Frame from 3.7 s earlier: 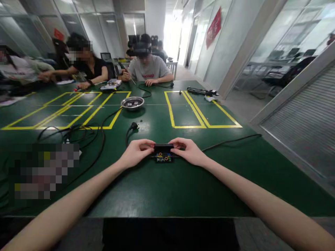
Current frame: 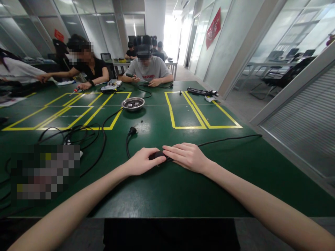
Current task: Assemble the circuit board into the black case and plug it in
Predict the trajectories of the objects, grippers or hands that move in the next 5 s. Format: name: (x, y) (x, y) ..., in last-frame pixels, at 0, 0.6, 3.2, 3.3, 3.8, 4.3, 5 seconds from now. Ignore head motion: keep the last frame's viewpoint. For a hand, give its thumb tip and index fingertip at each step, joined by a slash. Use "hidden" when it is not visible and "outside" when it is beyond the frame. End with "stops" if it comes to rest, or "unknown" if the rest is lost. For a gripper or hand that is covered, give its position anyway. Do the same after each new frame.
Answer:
circuit board with attached black power cord: hidden hidden (224, 126) (224, 125) (222, 126) (219, 126) (169, 164)
black case top cover: (160, 154) (165, 154) (227, 123) (228, 123) (227, 124) (214, 125) (168, 159)
black case bottom half: (161, 158) (165, 158) (222, 128) (223, 127) (224, 128) (210, 128) (169, 180)
left hand: (166, 157)/(162, 162) (164, 161)/(161, 155) (157, 154)/(161, 147) (157, 155)/(161, 147) (157, 155)/(161, 148) (158, 155)/(161, 149) (167, 175)/(166, 159)
right hand: (171, 159)/(161, 155) (168, 160)/(165, 153) (231, 123)/(233, 120) (233, 124)/(236, 120) (225, 122)/(234, 119) (210, 129)/(214, 126) (170, 172)/(164, 163)

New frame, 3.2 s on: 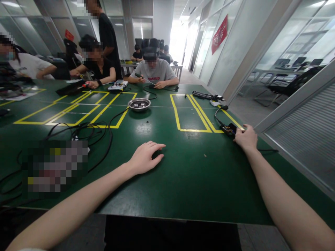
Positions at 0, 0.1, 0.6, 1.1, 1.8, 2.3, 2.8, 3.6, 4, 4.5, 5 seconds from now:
circuit board with attached black power cord: (229, 130) (229, 130) (227, 130) (225, 131) (173, 165) (173, 164) (173, 162) (169, 160) stops
black case top cover: (233, 128) (234, 128) (233, 129) (219, 129) (173, 159) (170, 147) stops
black case bottom half: (227, 132) (228, 132) (229, 132) (215, 132) (173, 181) (172, 180) (173, 180) (170, 173) (169, 172) (169, 169) (171, 170)
left hand: (162, 155)/(166, 148) (162, 155)/(166, 149) (162, 156)/(166, 150) (162, 156)/(165, 151) (171, 177)/(170, 161) (168, 175)/(168, 157) (169, 179)/(170, 155) (166, 163)/(165, 155) (159, 159)/(160, 159) stops
right hand: (237, 128)/(239, 125) (238, 129)/(241, 125) (231, 127)/(239, 124) (215, 133)/(219, 131) (174, 173)/(168, 165) (175, 168)/(169, 161) (173, 169)/(171, 158) (172, 159)/(172, 157) (171, 168)/(168, 154) (173, 165)/(167, 151) (182, 156)/(187, 162)

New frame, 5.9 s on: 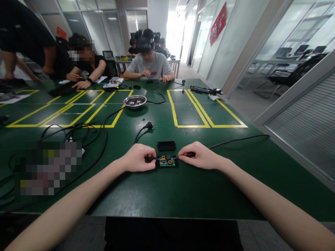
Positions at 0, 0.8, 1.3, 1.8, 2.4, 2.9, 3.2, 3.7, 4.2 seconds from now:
left hand: (153, 162)/(153, 163) (155, 163)/(154, 165) (155, 163)/(155, 165) (157, 161)/(158, 162) (158, 161)/(153, 165) (158, 151)/(158, 151) (158, 150)/(159, 144) (159, 152)/(157, 147) (160, 156)/(158, 150)
right hand: (179, 158)/(179, 162) (178, 158)/(182, 164) (178, 159)/(181, 164) (176, 160)/(182, 164) (174, 159)/(182, 162) (174, 147)/(175, 145) (173, 152)/(173, 145) (174, 152)/(171, 146) (175, 149)/(173, 148)

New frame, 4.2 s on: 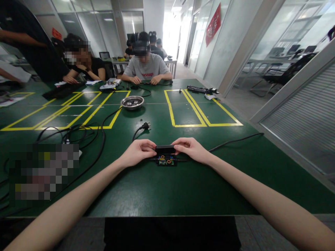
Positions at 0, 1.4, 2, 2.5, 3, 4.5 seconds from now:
black case top cover: (165, 149) (167, 158) (167, 157) (168, 156) (167, 158) (166, 152)
left hand: (158, 156)/(156, 150) (163, 166)/(165, 153) (160, 162)/(161, 157) (163, 163)/(163, 157) (167, 165)/(162, 158) (163, 157)/(162, 153)
right hand: (172, 148)/(170, 148) (173, 164)/(164, 155) (172, 160)/(165, 155) (168, 163)/(164, 156) (168, 164)/(164, 155) (167, 161)/(161, 149)

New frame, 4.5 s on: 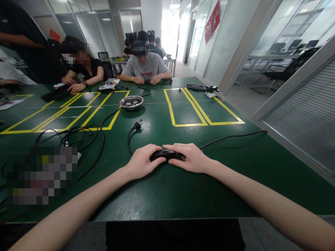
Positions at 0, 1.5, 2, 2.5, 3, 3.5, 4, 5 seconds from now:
black case top cover: (166, 153) hidden hidden (230, 119) (228, 119) (226, 118) (224, 119) (221, 119)
black case bottom half: (166, 158) hidden hidden (222, 123) (224, 121) (222, 122) stops
left hand: (164, 158)/(162, 154) (161, 159)/(164, 157) (161, 159)/(164, 158) stops

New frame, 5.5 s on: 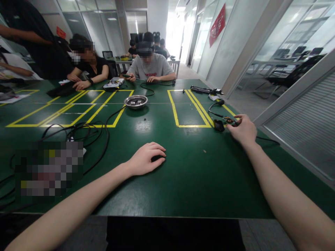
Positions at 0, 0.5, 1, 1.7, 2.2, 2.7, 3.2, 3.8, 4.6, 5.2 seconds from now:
circuit board with attached black power cord: (230, 122) (208, 134) (181, 149) (174, 159) (171, 159) (169, 156) (168, 156) (168, 156) (170, 168) (169, 160)
black case top cover: (219, 123) (204, 131) (178, 143) (172, 147) (168, 146) stops
black case bottom half: (219, 128) (207, 137) (189, 150) (176, 177) (174, 170) (170, 168) (170, 168) (170, 168) (170, 168) (169, 163)
left hand: (164, 159)/(166, 160) (164, 159)/(166, 160) (170, 164)/(173, 152) (170, 177)/(171, 156) (167, 165)/(166, 158) (164, 162)/(168, 153) (158, 157)/(158, 156) (155, 158)/(155, 158) (154, 168)/(151, 170) (154, 162)/(153, 164)

